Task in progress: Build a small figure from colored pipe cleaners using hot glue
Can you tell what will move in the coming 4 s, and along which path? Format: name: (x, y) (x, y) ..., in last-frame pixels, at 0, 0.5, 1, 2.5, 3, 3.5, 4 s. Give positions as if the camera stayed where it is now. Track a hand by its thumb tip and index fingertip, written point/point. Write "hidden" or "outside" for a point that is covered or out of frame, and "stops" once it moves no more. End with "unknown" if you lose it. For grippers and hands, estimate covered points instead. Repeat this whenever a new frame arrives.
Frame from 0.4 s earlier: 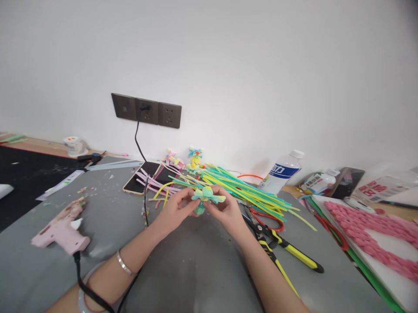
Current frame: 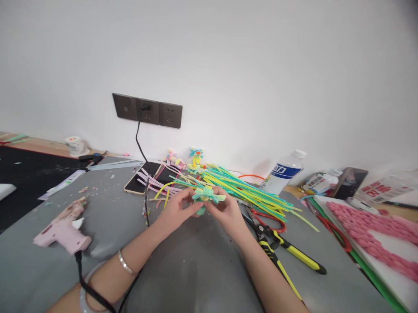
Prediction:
green and yellow pipe cleaner figure: (206, 197) (203, 196) (202, 196) (204, 196) (204, 195) (203, 194) (199, 188)
left hand: (205, 202)/(202, 201) (203, 198)/(197, 199) (204, 199)/(198, 199) (203, 199)/(199, 199) (202, 198)/(200, 197) (201, 196)/(199, 193) (199, 195)/(194, 187)
right hand: (203, 201)/(208, 201) (207, 198)/(204, 199) (206, 200)/(205, 200) (205, 200)/(206, 192) (204, 200)/(204, 193) (206, 197)/(203, 189) (206, 200)/(209, 185)

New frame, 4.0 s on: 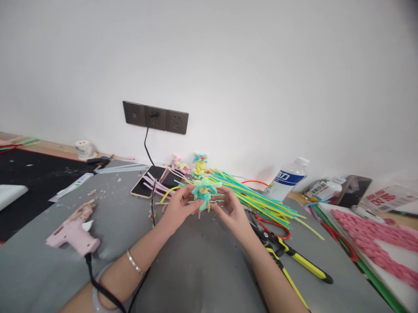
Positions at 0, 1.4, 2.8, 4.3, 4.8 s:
green and yellow pipe cleaner figure: (205, 193) hidden (213, 199) hidden (209, 200)
pink hot glue gun: (74, 230) (247, 234) (233, 240) (220, 237) (92, 205)
right hand: (211, 204)/(215, 190) (224, 253)/(201, 264) (221, 247)/(214, 246) (204, 250)/(220, 217) (99, 237)/(105, 194)

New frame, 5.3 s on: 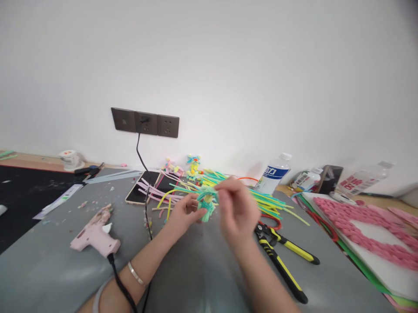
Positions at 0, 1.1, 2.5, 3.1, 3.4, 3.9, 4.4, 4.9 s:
right hand: (217, 192)/(209, 194) (212, 203)/(212, 203) (211, 206)/(209, 205) (210, 204)/(207, 204) (208, 204)/(207, 205) (207, 204)/(206, 202) (207, 204)/(208, 203) (208, 203)/(210, 203)

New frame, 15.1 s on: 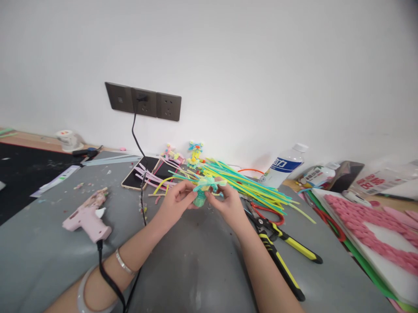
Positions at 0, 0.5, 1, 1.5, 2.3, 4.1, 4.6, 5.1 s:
green and yellow pipe cleaner figure: (205, 189) (204, 189) (204, 189) (204, 185) (212, 175) (223, 221) (205, 194) (199, 180)
left hand: (202, 192)/(198, 193) (202, 192)/(198, 193) (203, 192)/(198, 194) (201, 189)/(197, 185) (195, 182)/(190, 183) (217, 244)/(221, 236) (206, 208)/(203, 210) (205, 196)/(201, 194)
right hand: (205, 192)/(206, 187) (205, 192)/(206, 188) (205, 191)/(207, 188) (206, 188)/(206, 187) (205, 186)/(205, 178) (205, 193)/(211, 195) (230, 175)/(231, 182) (223, 178)/(225, 181)

